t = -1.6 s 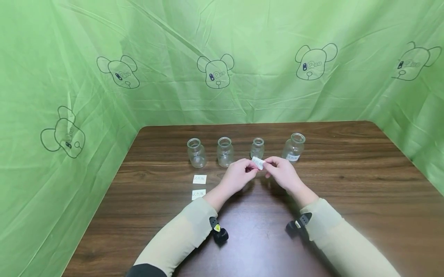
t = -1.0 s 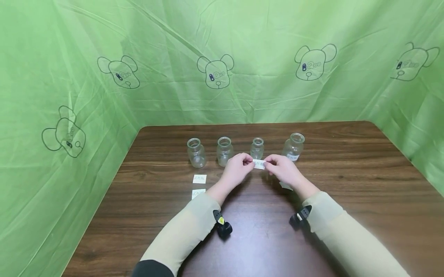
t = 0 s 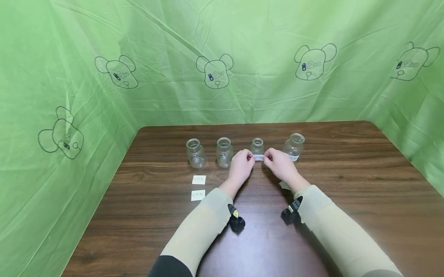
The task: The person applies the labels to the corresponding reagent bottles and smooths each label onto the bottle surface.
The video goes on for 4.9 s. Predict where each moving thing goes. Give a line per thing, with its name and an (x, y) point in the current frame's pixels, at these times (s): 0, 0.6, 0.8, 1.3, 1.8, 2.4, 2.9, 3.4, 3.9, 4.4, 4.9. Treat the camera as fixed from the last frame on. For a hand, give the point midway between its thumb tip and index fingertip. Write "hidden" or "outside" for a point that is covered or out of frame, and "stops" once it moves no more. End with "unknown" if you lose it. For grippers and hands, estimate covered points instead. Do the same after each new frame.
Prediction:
left hand: (252, 158) (252, 156) (251, 156) (251, 155) (253, 148) (253, 148) (252, 150) (253, 151) (252, 149) (249, 152) (251, 160)
right hand: (265, 158) (264, 156) (264, 156) (265, 154) (261, 148) (262, 149) (261, 151) (263, 151) (261, 151) (264, 151) (262, 157)

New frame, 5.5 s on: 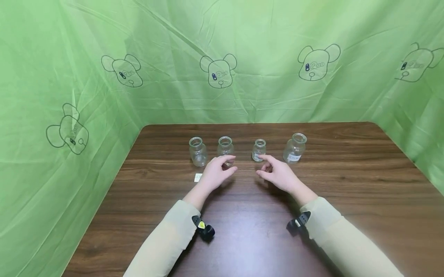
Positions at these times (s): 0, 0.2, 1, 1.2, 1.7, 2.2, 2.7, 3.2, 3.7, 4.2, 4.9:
white adhesive label: (198, 178) (198, 178) (198, 178) (202, 177) (202, 179) (208, 173) (230, 169) (242, 170) (247, 168) (249, 169) (250, 172)
left hand: (235, 163) (231, 164) (207, 173) (203, 176) (202, 179) (207, 174) (228, 171) (241, 172) (246, 171) (247, 172) (249, 175)
right hand: (257, 165) (255, 167) (253, 170) (253, 171) (254, 172) (252, 172) (246, 174) (245, 174) (248, 173) stops

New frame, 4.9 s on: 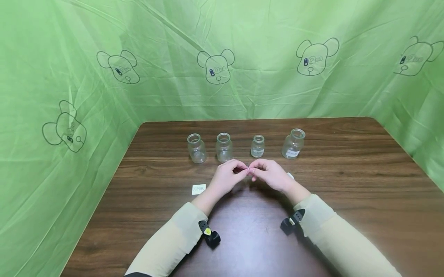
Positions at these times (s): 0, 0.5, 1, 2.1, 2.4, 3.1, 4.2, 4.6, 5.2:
white adhesive label: (248, 168) (248, 169) (247, 168) (224, 165) (221, 165) (216, 165) (233, 165) (229, 163) (226, 161)
left hand: (247, 171) (247, 172) (242, 171) (215, 168) (212, 168) (206, 168) (229, 171) (224, 167) (218, 160)
right hand: (249, 171) (248, 172) (250, 171) (280, 171) (288, 173) (283, 168) (234, 165) (234, 164) (230, 161)

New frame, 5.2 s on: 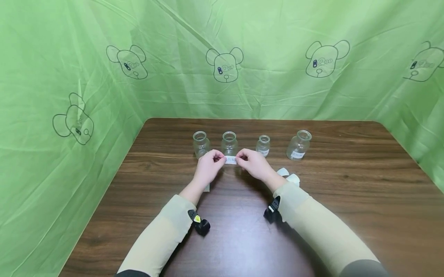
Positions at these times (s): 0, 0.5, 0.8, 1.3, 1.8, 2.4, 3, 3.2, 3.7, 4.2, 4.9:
left hand: (223, 159) (222, 156) (223, 155) (222, 155) (223, 146) (225, 148) (222, 150) (223, 152) (222, 151) (222, 151) (218, 158)
right hand: (235, 160) (234, 157) (235, 156) (236, 155) (234, 145) (235, 146) (237, 147) (234, 150) (235, 148) (235, 148) (244, 154)

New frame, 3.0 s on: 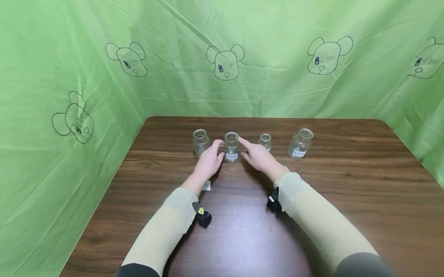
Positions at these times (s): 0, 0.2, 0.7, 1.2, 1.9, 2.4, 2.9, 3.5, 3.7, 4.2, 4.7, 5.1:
white adhesive label: (207, 186) (207, 186) (207, 186) (207, 186) (207, 186) (207, 186) (207, 186) (204, 184) (205, 183) (214, 177) (228, 170) (238, 168)
left hand: (222, 148) (224, 151) (223, 149) (222, 150) (218, 157) (211, 165) (204, 181) (202, 186) (202, 186) (209, 180) (223, 173) (233, 172)
right hand: (238, 145) (235, 148) (235, 147) (236, 147) (245, 152) (247, 161) (246, 168) (247, 169) (247, 170) (245, 171) (242, 172) (240, 174)

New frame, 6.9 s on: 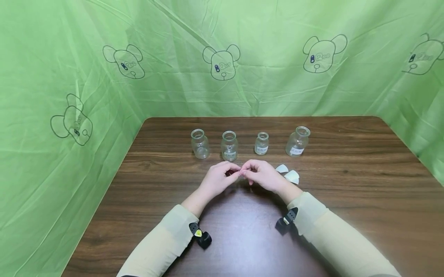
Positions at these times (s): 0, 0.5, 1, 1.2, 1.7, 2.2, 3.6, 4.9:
white adhesive label: (241, 170) (239, 170) (236, 169) (235, 169) (234, 168) (225, 167) (199, 159) (199, 156)
pale label backing paper: hidden hidden (244, 168) (244, 168) (246, 167) (253, 165) (282, 169) (285, 168)
left hand: (241, 173) (233, 172) (228, 173) (228, 173) (225, 172) (216, 169) (189, 162) (189, 160)
right hand: (241, 174) (245, 173) (249, 171) (250, 171) (253, 169) (261, 167) (294, 169) (246, 163)

